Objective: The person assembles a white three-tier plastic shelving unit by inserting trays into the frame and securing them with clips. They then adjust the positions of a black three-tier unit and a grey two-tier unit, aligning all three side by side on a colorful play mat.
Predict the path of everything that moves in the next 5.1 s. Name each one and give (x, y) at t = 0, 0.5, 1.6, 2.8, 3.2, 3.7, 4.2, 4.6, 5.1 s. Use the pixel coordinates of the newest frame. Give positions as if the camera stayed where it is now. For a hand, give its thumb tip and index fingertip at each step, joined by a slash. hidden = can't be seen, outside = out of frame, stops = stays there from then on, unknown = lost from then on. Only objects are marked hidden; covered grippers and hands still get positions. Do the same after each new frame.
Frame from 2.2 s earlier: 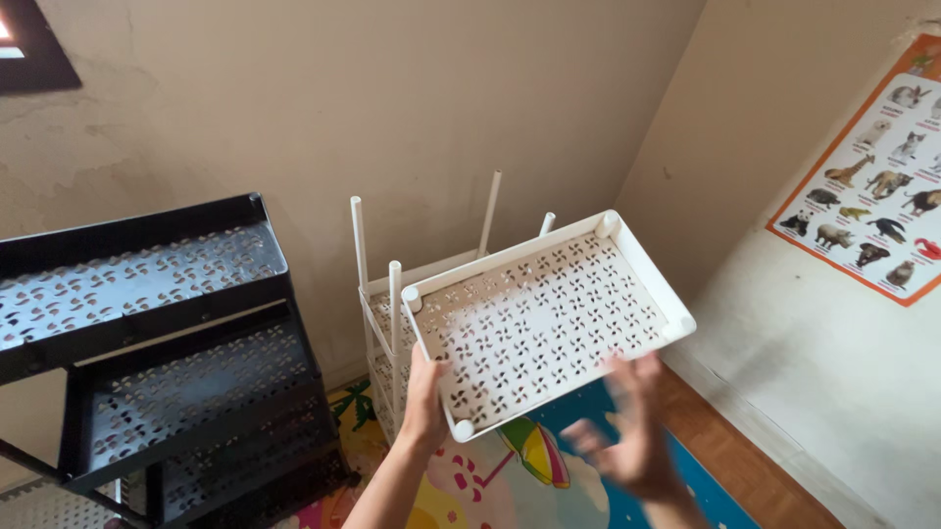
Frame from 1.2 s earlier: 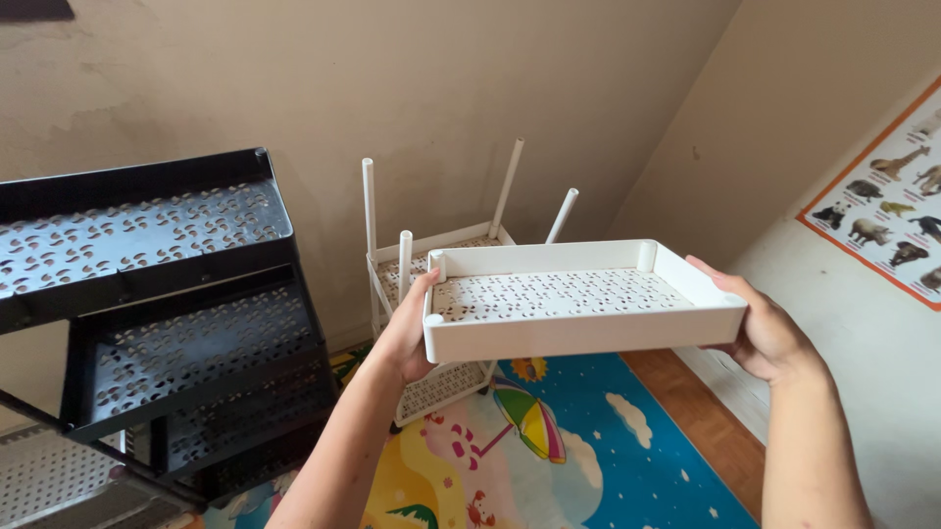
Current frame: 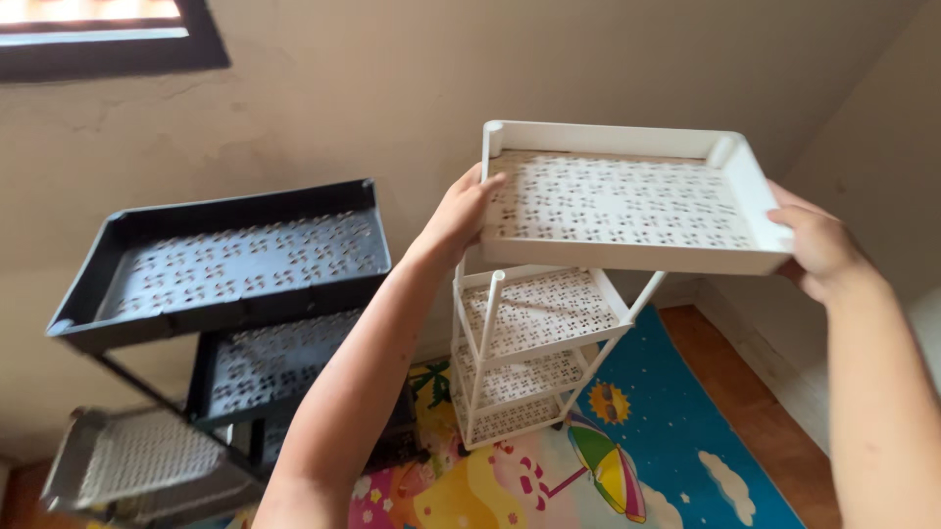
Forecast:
white perforated plastic tray: (625, 201) (588, 197) (565, 202) (554, 215) (570, 211) (558, 220) (561, 216) (548, 214) (548, 218)
left hand: (499, 183)/(506, 166) (508, 204)/(492, 162) (462, 215)/(454, 200) (479, 223)/(461, 194) (478, 237)/(458, 208) (470, 240)/(452, 206) (487, 230)/(434, 210) (441, 158)/(437, 179) (438, 160)/(433, 183)
right hand: (769, 210)/(748, 178) (709, 184)/(700, 169) (656, 183)/(646, 173) (663, 192)/(651, 184) (670, 195)/(658, 184) (671, 201)/(655, 192) (645, 150)/(636, 155) (605, 152)/(611, 148) (605, 160)/(610, 149)

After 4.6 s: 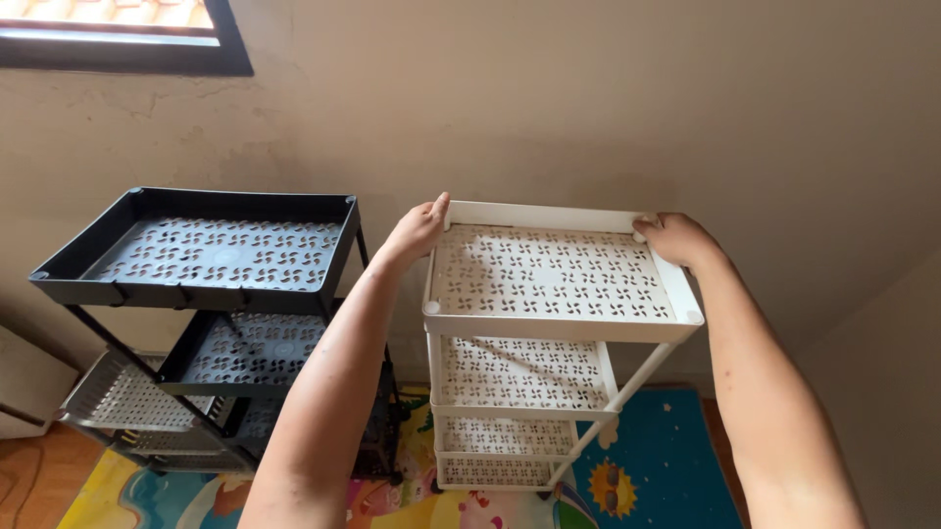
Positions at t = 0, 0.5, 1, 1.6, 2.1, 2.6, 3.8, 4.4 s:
white perforated plastic tray: (553, 275) (556, 279) (562, 282) (554, 281) (552, 279) (555, 283) (584, 282) (562, 284)
left hand: (445, 197)/(445, 215) (445, 197)/(444, 218) (451, 204)/(454, 213) (444, 201)/(451, 223) (445, 201)/(453, 223) (448, 200)/(454, 210) (464, 197)/(463, 228) (457, 243)/(453, 229)
right hand: (634, 222)/(648, 218) (637, 230)/(649, 218) (638, 234)/(642, 213) (645, 216)/(640, 225) (644, 221)/(639, 231) (650, 215)/(641, 230) (662, 212)/(666, 226) (552, 186)/(567, 170)

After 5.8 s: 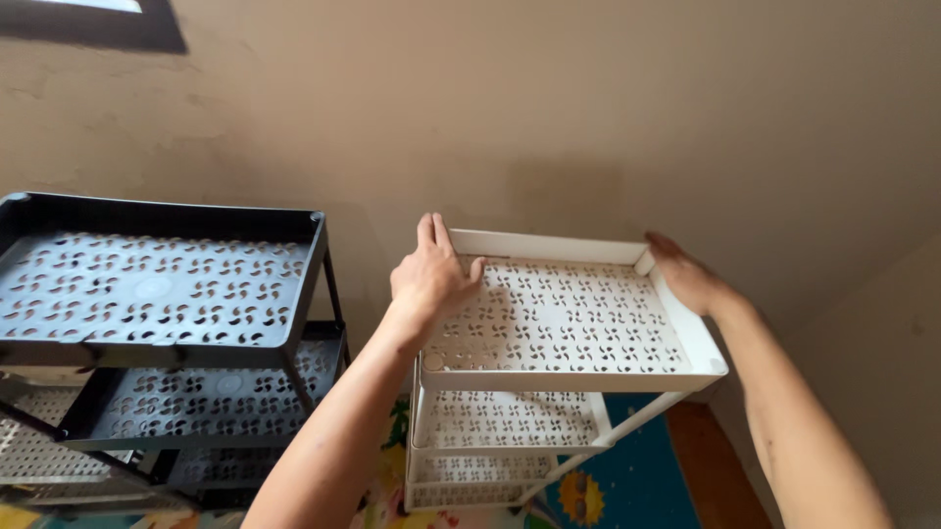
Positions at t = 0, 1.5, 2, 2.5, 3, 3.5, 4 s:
white perforated plastic tray: (556, 313) (578, 348) hidden hidden hidden (556, 318) (556, 318)
small white hook clip: hidden hidden hidden hidden (530, 526) (568, 514) (547, 468)
small white hook clip: hidden hidden hidden outside (535, 527) (593, 494) (612, 445)
left hand: (478, 260)/(427, 212) (521, 343)/(495, 300) (446, 461)/(450, 425) outside outside/(526, 524) (566, 527)/(565, 507) (544, 480)/(550, 461)
right hand: (652, 247)/(650, 226) (707, 332)/(710, 333) (688, 416)/(681, 410) outside outside/(537, 522) (591, 508)/(593, 501) (616, 463)/(621, 438)

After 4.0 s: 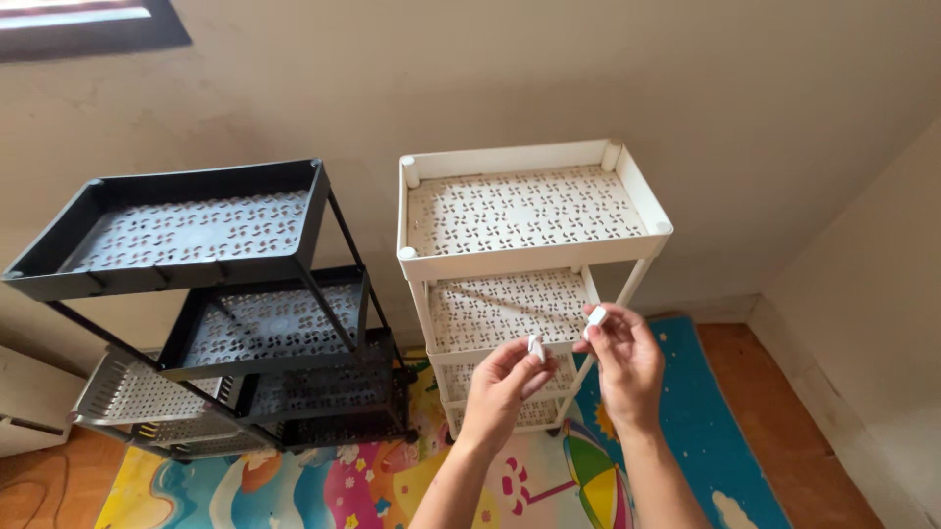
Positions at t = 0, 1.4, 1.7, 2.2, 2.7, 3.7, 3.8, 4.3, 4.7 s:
white perforated plastic tray: (525, 213) (525, 213) (525, 213) (525, 213) (525, 213) (525, 213) (525, 213) (530, 212) (538, 183)
small white hook clip: (537, 348) (515, 248) (515, 252) (513, 254) (513, 254) (519, 263) stops
small white hook clip: (595, 319) (568, 255) (566, 255) (566, 251) (567, 250) (572, 259) stops
left hand: (533, 357)/(540, 343) (517, 257)/(517, 247) (517, 258)/(512, 248) (514, 262)/(514, 249) (513, 266)/(515, 251) (462, 285)/(454, 255) (422, 305)/(395, 278) (441, 366)/(423, 349) (449, 351)/(432, 331)
right hand: (595, 330)/(600, 309) (569, 251)/(568, 232) (568, 256)/(566, 235) (560, 252)/(564, 237) (565, 249)/(568, 235) (605, 275)/(605, 247) (647, 277)/(657, 249) (606, 350)/(609, 325) (611, 328)/(613, 306)

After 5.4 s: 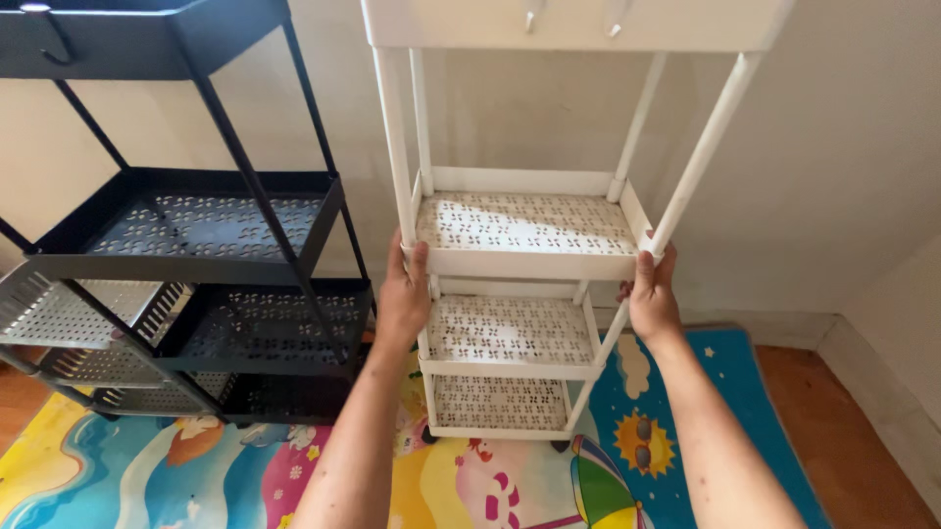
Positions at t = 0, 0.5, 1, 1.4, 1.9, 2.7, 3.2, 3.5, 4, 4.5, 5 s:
white perforated plastic tray: (576, 15) (570, 33) (545, 17) (567, 30) (616, 36) (623, 36) (593, 43) (571, 50) (611, 62) (540, 67) hidden
white tiered shelving unit: (522, 267) (519, 284) (513, 289) (520, 292) (532, 294) (544, 291) (548, 287) (534, 294) (541, 296) (540, 299) (551, 273)
left hand: (422, 242)/(402, 223) (532, 266)/(474, 271) (482, 249)/(449, 242) (461, 242)/(450, 236) (469, 236)/(448, 233) (515, 304)/(481, 245) (494, 338)/(466, 328) (596, 391)/(586, 367) (571, 373)/(574, 390) (520, 369)/(516, 385) (469, 309)/(468, 324)
right hand: (645, 252)/(649, 234) (636, 279)/(638, 268) (676, 268)/(680, 245) (648, 254)/(628, 255) (628, 301)/(640, 255) (596, 309)/(632, 271) (576, 309)/(608, 290) (556, 319)/(590, 305) (705, 282)/(717, 265) (675, 213)/(677, 208) (673, 229)/(668, 226)

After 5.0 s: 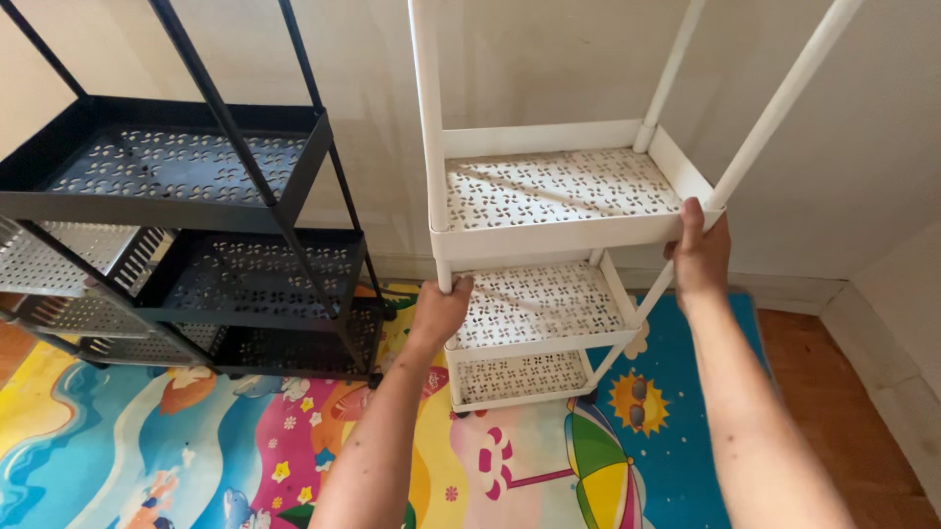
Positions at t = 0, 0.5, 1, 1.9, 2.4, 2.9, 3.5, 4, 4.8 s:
left hand: (468, 280)/(466, 295) (459, 276)/(457, 292) (454, 301)/(456, 317) (462, 279)/(463, 297) (454, 288)/(454, 312) (457, 293)/(446, 294) (330, 358)/(301, 337) (150, 363)/(126, 341) (88, 217)/(36, 199)
right hand: (694, 198)/(686, 196) (674, 242)/(648, 274) (633, 300)/(625, 337) (641, 282)/(635, 312) (638, 290)/(632, 321) (628, 293)/(633, 308) (584, 376)/(622, 347) (390, 318)/(414, 291) (340, 199)/(345, 236)

